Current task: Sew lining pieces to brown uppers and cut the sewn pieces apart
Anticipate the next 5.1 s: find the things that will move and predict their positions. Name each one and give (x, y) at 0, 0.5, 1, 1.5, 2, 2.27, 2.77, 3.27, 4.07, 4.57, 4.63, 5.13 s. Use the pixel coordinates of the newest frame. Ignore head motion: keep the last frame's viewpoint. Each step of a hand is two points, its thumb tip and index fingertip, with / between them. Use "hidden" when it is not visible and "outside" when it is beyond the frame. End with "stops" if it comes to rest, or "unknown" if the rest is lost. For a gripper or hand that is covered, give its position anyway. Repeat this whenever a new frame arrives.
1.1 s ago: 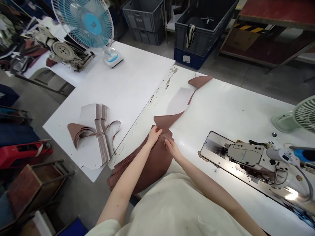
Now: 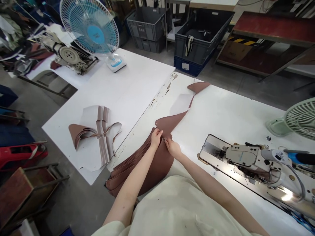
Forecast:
brown upper with white lining: (176, 113) (168, 137) (144, 177) (152, 170) (152, 170) (152, 170) (152, 170) hidden hidden hidden hidden hidden
brown upper with white lining: (198, 87) (198, 87) (198, 87) (176, 118) (175, 116) (175, 116) (171, 116) (146, 166) (153, 169) stops
brown upper with white lining: hidden hidden (203, 92) (203, 92) (203, 92) (203, 92) (203, 92) (203, 92) (173, 113) stops
left hand: (163, 131)/(160, 135) (144, 159)/(145, 158) (112, 196)/(109, 198) (170, 140)/(171, 138) (163, 132)/(159, 138) (164, 132)/(159, 139) (160, 128)/(157, 137) (115, 194)/(111, 209) (166, 137)/(170, 130) (165, 130)/(168, 136) stops
right hand: (166, 140)/(168, 145) (195, 127)/(193, 131) (165, 168)/(163, 166) (165, 161)/(167, 167) (163, 140)/(165, 146) (163, 140)/(165, 145) (172, 140)/(173, 146) (180, 150)/(185, 152) (171, 139)/(170, 144) (166, 139)/(167, 143) (166, 138)/(167, 143) (165, 136)/(166, 141)

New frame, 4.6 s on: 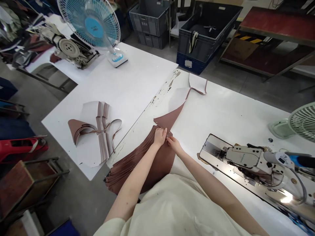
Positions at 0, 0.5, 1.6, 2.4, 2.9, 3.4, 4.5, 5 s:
brown upper with white lining: (173, 110) (174, 111) (138, 183) (153, 172) (153, 172) (153, 172) (153, 172) hidden
brown upper with white lining: (198, 83) (198, 83) (198, 83) (183, 115) (183, 117) (182, 117) (161, 154) (139, 189)
left hand: (165, 128)/(168, 134) (164, 128)/(166, 134) (109, 206)/(109, 216) (169, 136)/(172, 136) (170, 143)/(174, 139) (168, 135)/(167, 142) (147, 163)/(151, 159) (110, 212)/(109, 218)
right hand: (166, 136)/(167, 141) (165, 134)/(167, 139) (169, 171)/(166, 166) unknown

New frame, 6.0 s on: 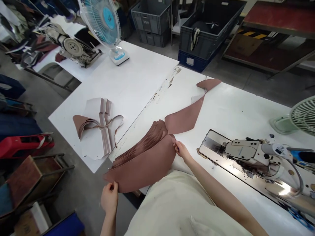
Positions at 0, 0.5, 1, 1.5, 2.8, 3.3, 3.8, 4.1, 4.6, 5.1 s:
brown upper with white lining: (144, 167) (147, 160) (153, 160) (153, 160) hidden hidden hidden hidden hidden hidden
brown upper with white lining: (185, 118) (185, 118) (184, 119) (177, 124) (152, 161) (152, 161) (153, 160) (152, 161) (151, 160) (150, 162)
brown upper with white lining: (209, 85) (209, 85) (209, 85) (209, 85) (180, 109) (179, 109) (180, 113) (180, 114) (180, 113) (175, 109)
left hand: (115, 181)/(116, 188) (113, 168)/(104, 169) (174, 116)/(173, 116) (170, 112)/(169, 117) (174, 124)/(173, 116) (175, 125)/(173, 126) (171, 122)/(169, 123) (170, 122)/(169, 124) (173, 122)/(171, 124) (167, 116)/(166, 118)
right hand: (176, 140)/(175, 146) (165, 135)/(168, 140) (165, 133)/(167, 139) (199, 130)/(193, 136) unknown

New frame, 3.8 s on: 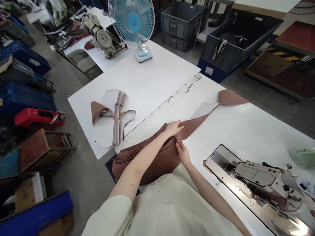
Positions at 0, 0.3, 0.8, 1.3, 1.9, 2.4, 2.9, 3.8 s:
brown upper with white lining: (160, 161) (159, 161) (159, 161) (159, 162) (144, 167) hidden hidden hidden
brown upper with white lining: (195, 121) (195, 121) (196, 120) (192, 116) (181, 171) (155, 166) (152, 163) (158, 161)
brown upper with white lining: (231, 98) (231, 98) (231, 98) (231, 98) (231, 98) (231, 98) (231, 98) (204, 122)
left hand: (183, 127)/(181, 128) (182, 127)/(181, 129) (185, 128)/(183, 129) (182, 121)/(180, 122) (165, 173)/(163, 178) (131, 169)/(130, 172) (127, 166)/(127, 165) (190, 119)/(191, 120)
right hand: (177, 144)/(177, 148) (177, 145)/(177, 147) (177, 144)/(176, 146) (184, 146)/(183, 151) (204, 149)/(196, 153) (186, 156)/(190, 162) unknown

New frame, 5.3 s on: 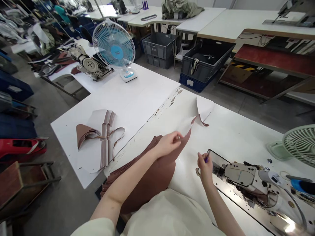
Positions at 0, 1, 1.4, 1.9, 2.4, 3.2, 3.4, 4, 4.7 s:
stack of brown uppers: (140, 174) (130, 151) (130, 145) stops
brown upper with white lining: (152, 180) (135, 152) (134, 147) stops
brown upper with white lining: (178, 139) (174, 176) (166, 180) (162, 167) (160, 171) stops
brown upper with white lining: (204, 109) (204, 109) (204, 109) (204, 109) (202, 133) (201, 130) stops
left hand: (179, 142)/(183, 140) (138, 141)/(134, 132) (166, 171)/(170, 161) (151, 179)/(161, 171) (189, 157)/(194, 155) (194, 154)/(197, 152) (194, 154)/(203, 149) (196, 154)/(201, 155) (196, 154)/(204, 155)

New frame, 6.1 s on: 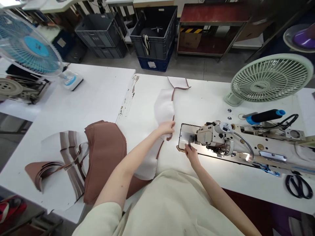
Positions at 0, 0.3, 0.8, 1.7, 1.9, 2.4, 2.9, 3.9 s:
brown upper with white lining: (164, 113) (162, 127) (145, 157) (145, 152) (146, 152) (143, 155) (143, 162) (144, 158)
brown upper with white lining: (178, 83) (178, 83) (178, 83) (178, 83) (178, 83) (178, 83) (178, 83) (165, 102)
left hand: (171, 130)/(172, 129) (153, 147)/(158, 147) (133, 195)/(142, 176) (150, 195)/(149, 196) (148, 198)/(149, 200) (146, 199)/(142, 203) (145, 213)/(146, 214) (165, 123)/(162, 129)
right hand: (185, 143)/(184, 149) (168, 119)/(165, 117) (160, 152)/(159, 151) (156, 144)/(157, 141) (155, 143)/(156, 140) (155, 143)/(155, 143) (156, 151)/(154, 149) (164, 134)/(164, 137)

